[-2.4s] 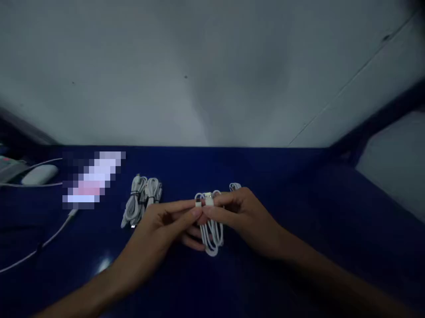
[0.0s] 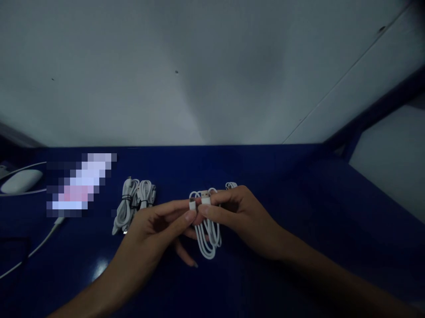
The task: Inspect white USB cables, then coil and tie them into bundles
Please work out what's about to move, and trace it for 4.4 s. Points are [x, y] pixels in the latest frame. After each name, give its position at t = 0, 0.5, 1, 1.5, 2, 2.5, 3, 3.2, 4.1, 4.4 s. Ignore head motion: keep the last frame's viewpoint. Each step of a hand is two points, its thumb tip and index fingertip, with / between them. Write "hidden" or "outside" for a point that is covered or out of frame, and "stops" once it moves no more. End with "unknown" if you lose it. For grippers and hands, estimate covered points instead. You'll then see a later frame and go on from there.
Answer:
coiled white USB cable: [207, 226] [202, 216] [200, 216] [197, 215] [198, 229] [200, 228] [203, 229] [204, 231] [204, 228] [206, 234]
left hand: [202, 212]/[208, 202] [202, 204]/[209, 194] [199, 213]/[206, 199] [200, 203]/[206, 197] [196, 207]/[207, 209] [196, 207]/[204, 216] [197, 206]/[204, 219] [197, 208]/[208, 214] [199, 211]/[204, 213] [202, 214]/[200, 232]
right hand: [198, 210]/[196, 229] [193, 200]/[186, 215] [191, 200]/[184, 215] [193, 203]/[190, 217] [193, 214]/[191, 233] [195, 214]/[194, 238] [199, 213]/[196, 233] [198, 210]/[195, 230] [202, 213]/[194, 229] [204, 216]/[199, 236]

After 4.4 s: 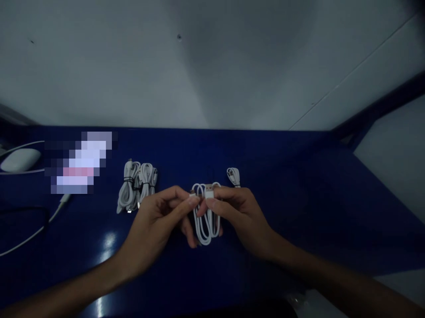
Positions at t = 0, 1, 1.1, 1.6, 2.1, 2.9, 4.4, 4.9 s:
coiled white USB cable: [206, 216] [203, 217] [203, 216] [201, 216] [202, 216] [200, 210] [190, 199] [192, 191]
left hand: [202, 198]/[200, 214] [196, 191]/[196, 212] [196, 191]/[196, 212] [193, 189]/[197, 208] [196, 190]/[197, 208] [192, 188]/[196, 205] [182, 177]/[188, 195] [177, 173]/[188, 177]
right hand: [204, 200]/[199, 218] [202, 201]/[193, 217] [202, 201]/[191, 216] [201, 201]/[189, 214] [200, 201]/[189, 214] [200, 198]/[189, 211] [192, 185]/[181, 200] [196, 179]/[187, 194]

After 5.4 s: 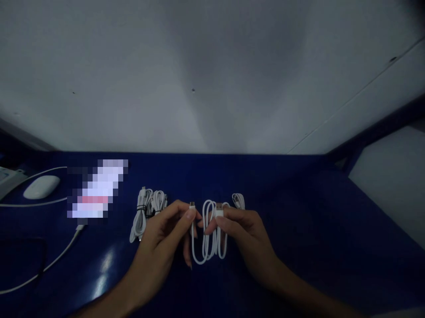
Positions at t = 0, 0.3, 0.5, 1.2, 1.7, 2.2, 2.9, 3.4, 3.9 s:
coiled white USB cable: [209, 232] [210, 235] [211, 236] [212, 234] [216, 238] [221, 242] [222, 240] [219, 241] [219, 242]
left hand: [199, 209]/[204, 221] [202, 210]/[205, 226] [202, 212]/[207, 227] [199, 211]/[203, 210] [150, 177]/[146, 157] [112, 178]/[115, 161] [88, 184]/[97, 161] unknown
right hand: [213, 216]/[206, 236] [213, 219]/[206, 240] [214, 220]/[207, 242] [216, 212]/[207, 235] [218, 215]/[210, 240] [222, 216]/[214, 243] [223, 215]/[215, 241] [221, 217]/[213, 243] [219, 217]/[212, 244]

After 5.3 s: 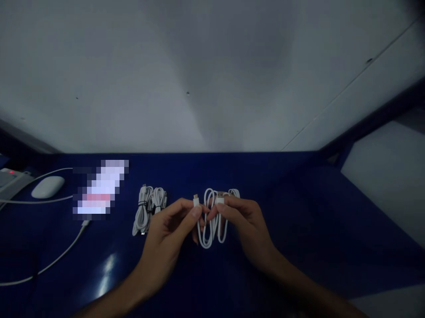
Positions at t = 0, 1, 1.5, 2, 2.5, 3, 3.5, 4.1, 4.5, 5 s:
left hand: [203, 206]/[211, 212] [204, 198]/[213, 194] [205, 202]/[215, 197] [203, 201]/[216, 197] [204, 202]/[217, 201] [203, 204]/[215, 202] [204, 203]/[217, 205] stops

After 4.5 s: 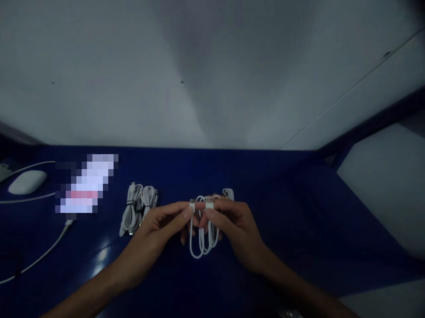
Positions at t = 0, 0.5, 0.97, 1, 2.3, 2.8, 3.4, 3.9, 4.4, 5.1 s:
left hand: [194, 210]/[208, 211] [194, 210]/[209, 212] [195, 209]/[209, 215] [195, 209]/[209, 216] [195, 208]/[209, 214] [195, 208]/[210, 214] [192, 205]/[202, 206] [202, 222]/[196, 231] [197, 209]/[194, 216] [197, 212]/[200, 218]
right hand: [205, 209]/[202, 232] [205, 209]/[200, 231] [203, 209]/[201, 233] [203, 209]/[201, 233] [204, 209]/[201, 232] [204, 209]/[201, 232] [204, 207]/[197, 221] [200, 208]/[201, 230] [224, 200]/[209, 233] [222, 192]/[201, 197]

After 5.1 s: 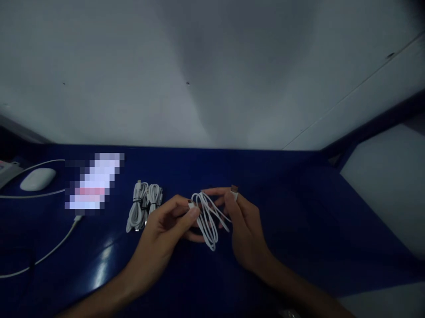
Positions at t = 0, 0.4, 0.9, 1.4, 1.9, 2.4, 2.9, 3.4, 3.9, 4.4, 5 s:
coiled white USB cable: [207, 219] [198, 207] [198, 209] [201, 216] [203, 217] [204, 218] [203, 228] [204, 227] [206, 222] [208, 226] [205, 228]
left hand: [203, 208]/[205, 214] [195, 204]/[195, 205] [193, 205]/[194, 205] [197, 203]/[197, 208] [198, 205]/[200, 205] [203, 207]/[201, 206] [205, 215]/[202, 218] [201, 206]/[207, 211] [193, 202]/[206, 199] [201, 204]/[208, 208] [203, 207]/[207, 217]
right hand: [227, 189]/[206, 195] [219, 193]/[204, 206] [210, 197]/[208, 207] [212, 195]/[211, 222] [210, 194]/[199, 214] [209, 198]/[196, 210] [203, 219]/[196, 239] [206, 212]/[201, 236] [210, 204]/[205, 227] [210, 205]/[205, 231] [207, 210]/[202, 236]

